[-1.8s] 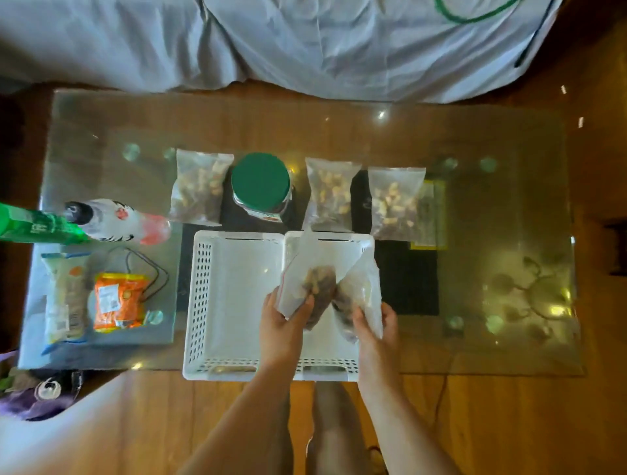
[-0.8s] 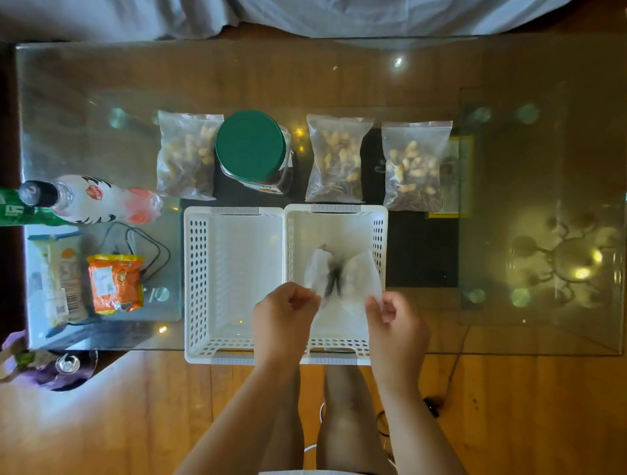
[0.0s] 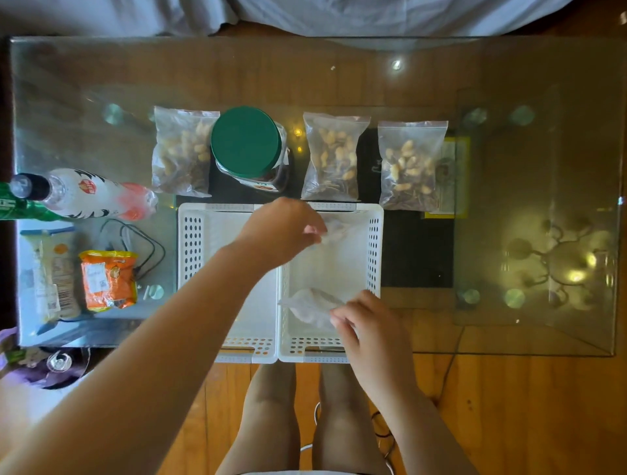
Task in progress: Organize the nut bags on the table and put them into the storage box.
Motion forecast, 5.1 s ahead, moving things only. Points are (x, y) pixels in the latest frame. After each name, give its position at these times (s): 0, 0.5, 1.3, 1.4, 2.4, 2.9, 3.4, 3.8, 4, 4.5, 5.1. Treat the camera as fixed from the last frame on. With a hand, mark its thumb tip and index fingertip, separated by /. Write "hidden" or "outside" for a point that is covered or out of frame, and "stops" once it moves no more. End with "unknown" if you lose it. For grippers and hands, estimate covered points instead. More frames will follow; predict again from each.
clear zip bag of nuts: (331, 231) (324, 230) (322, 204) stops
clear zip bag of nuts: (315, 308) (306, 277) (312, 258) (314, 254) (312, 244) stops
clear zip bag of nuts: (333, 157) (333, 157) (333, 157) (333, 157) (333, 157) (332, 171) (331, 169) (338, 164) (328, 163) (348, 147) (362, 278)
clear zip bag of nuts: (410, 166) (410, 166) (410, 166) (410, 166) (410, 166) (407, 169) (412, 182) (427, 182) (416, 190) (429, 189) (429, 265)
left hand: (320, 237)/(327, 227) (302, 220)/(312, 218) (292, 252)/(289, 233) (289, 238)/(288, 237) (356, 144)/(358, 116) (327, 132)/(347, 100) (330, 123)/(331, 127) (340, 140)/(341, 148) (321, 152)/(322, 155) (337, 125)/(331, 136) (339, 307)/(350, 299)
right hand: (332, 320)/(334, 321) (312, 282)/(304, 276) (323, 245)/(313, 240) (331, 242)/(322, 233) (391, 152)/(387, 143) (413, 136)/(406, 111) (422, 155)/(420, 154) (422, 173)/(428, 169) (426, 187)/(427, 191) (448, 185)/(448, 182) (452, 274)/(441, 264)

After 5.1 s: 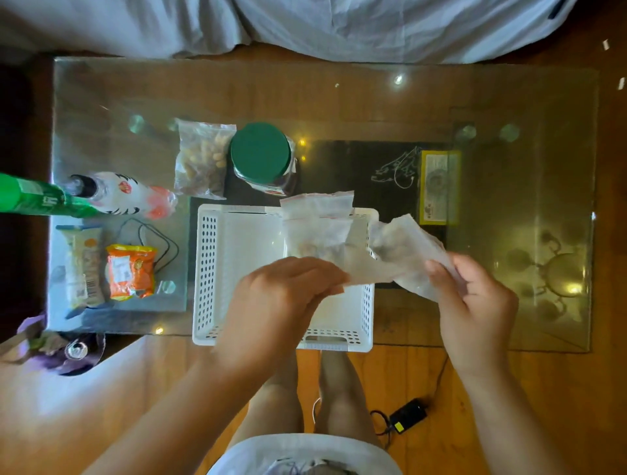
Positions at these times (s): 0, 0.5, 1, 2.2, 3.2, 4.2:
clear zip bag of nuts: (358, 266) (330, 323) (324, 318) stops
clear zip bag of nuts: (411, 255) (321, 296) (311, 287) stops
clear zip bag of nuts: (203, 160) (203, 160) (203, 160) (203, 160) (214, 165) (186, 172)
white and pink bottle with black cap: (121, 195) (121, 195) (121, 195) (121, 195) (140, 184) (135, 191)
left hand: (338, 280)/(346, 277) (310, 327)/(325, 325) (295, 316)/(305, 313) (159, 249)/(167, 234) (111, 165)/(126, 171) (119, 164)/(125, 145)
right hand: (427, 260)/(421, 254) (328, 311)/(325, 304) (315, 274)/(312, 260) (264, 204)/(256, 197) (207, 132)/(211, 119) (181, 165)/(178, 158)

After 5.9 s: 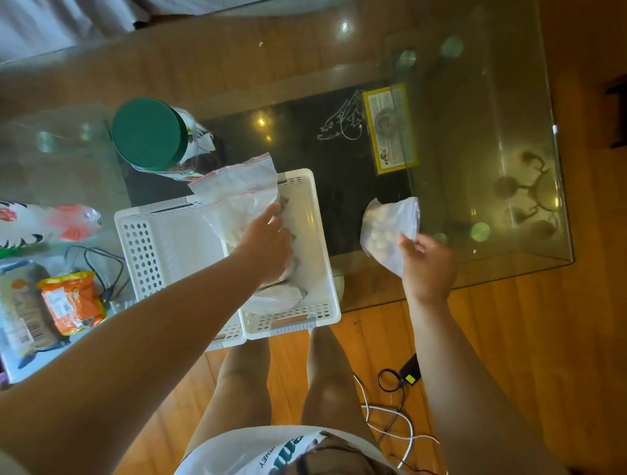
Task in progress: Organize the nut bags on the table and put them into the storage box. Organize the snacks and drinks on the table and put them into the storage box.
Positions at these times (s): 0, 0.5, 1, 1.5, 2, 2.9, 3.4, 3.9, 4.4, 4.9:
clear zip bag of nuts: (240, 215) (240, 215) (240, 215) (240, 215) (240, 215) (256, 222) (249, 224) stops
clear zip bag of nuts: (282, 271) hidden hidden hidden (263, 269) (258, 269) stops
clear zip bag of nuts: (390, 233) (352, 258) (310, 257) (315, 253) (310, 255) (315, 258) stops
long white and blue snack packet: (26, 311) (26, 311) (26, 311) (26, 311) (26, 311) (26, 311) (26, 311) (26, 311) (14, 306) outside
orange snack packet: (72, 302) (72, 302) (72, 302) (72, 302) (72, 302) (72, 302) (72, 302) (72, 302) (69, 303) (40, 314)
left hand: (289, 254)/(290, 235) (297, 272)/(309, 239) (283, 278)/(297, 248) (290, 277)/(300, 257) (257, 248)/(256, 247) (229, 257)/(236, 252) (128, 307)/(140, 293) (12, 339)/outside (38, 326)/(21, 313) (49, 356)/(27, 333)
right hand: (405, 230)/(402, 248) (364, 258)/(363, 268) (317, 253)/(322, 265) (323, 249)/(326, 262) (323, 254)/(319, 245) (269, 220)/(288, 226) (182, 242)/(185, 241) (61, 314)/(93, 287) (76, 308)/(106, 289) (76, 317)/(102, 288)

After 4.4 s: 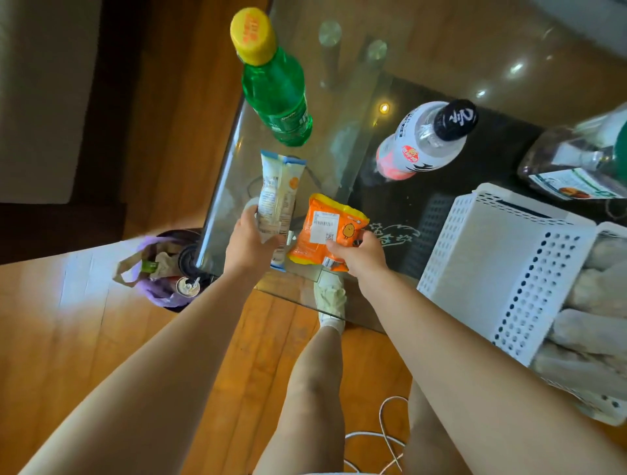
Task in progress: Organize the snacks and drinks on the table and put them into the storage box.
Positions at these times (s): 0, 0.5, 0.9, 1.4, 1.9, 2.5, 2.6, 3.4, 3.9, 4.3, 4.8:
clear jar with green lid: (583, 159) (583, 159) (583, 159) (583, 159) (583, 159) (583, 159) (583, 159) (611, 148) outside (465, 333) (392, 268)
white and pink bottle with black cap: (425, 140) (425, 140) (425, 140) (425, 140) (425, 140) (425, 140) (425, 140) (427, 143) (438, 169) (448, 183) (444, 185)
long white and blue snack packet: (278, 204) (348, 253) (507, 281) (484, 260) (472, 270) (471, 273) (478, 277) stops
orange snack packet: (329, 233) (443, 273) (584, 330) (526, 302) (529, 307) (517, 301) (517, 307) stops
left hand: (281, 235)/(262, 209) (341, 296)/(336, 259) (498, 323)/(471, 261) (472, 307)/(464, 255) (437, 315)/(457, 271) (443, 300)/(458, 269) (460, 279)/(464, 252) (459, 146)/(457, 107) (466, 174)/(473, 141) (477, 196)/(476, 144) (301, 211)/(289, 183)
right hand: (327, 240)/(348, 233) (430, 284)/(446, 262) (533, 337)/(585, 312) (494, 307)/(535, 280) (481, 336)/(501, 288) (475, 316)/(484, 290) (479, 318)/(482, 295) (600, 176)/outside (612, 298)/outside (450, 397)/(532, 288) (373, 301)/(410, 228)

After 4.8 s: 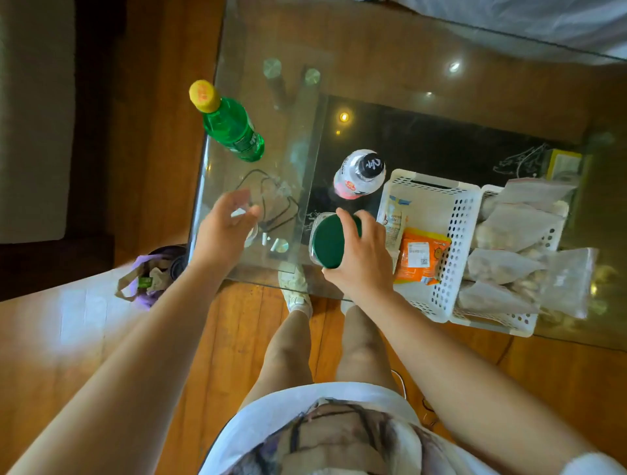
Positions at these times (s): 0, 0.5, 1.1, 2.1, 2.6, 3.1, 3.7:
white and pink bottle with black cap: (360, 174) (360, 174) (358, 175) (371, 201) (374, 203) stops
green soda bottle with yellow cap: (228, 123) (230, 124) (260, 143) (335, 191) stops
left hand: (257, 205)/(248, 188) (213, 102)/(191, 81) (260, 126)/(257, 119) (346, 189)/(344, 176) (342, 224)/(302, 159) (339, 254)/(328, 235) (337, 252)/(325, 230)
right hand: (324, 266)/(340, 207) (306, 266)/(338, 216) (354, 176)/(363, 147) (364, 207)/(375, 177) (367, 217)/(405, 183) (370, 210)/(385, 176) (370, 209)/(376, 183)

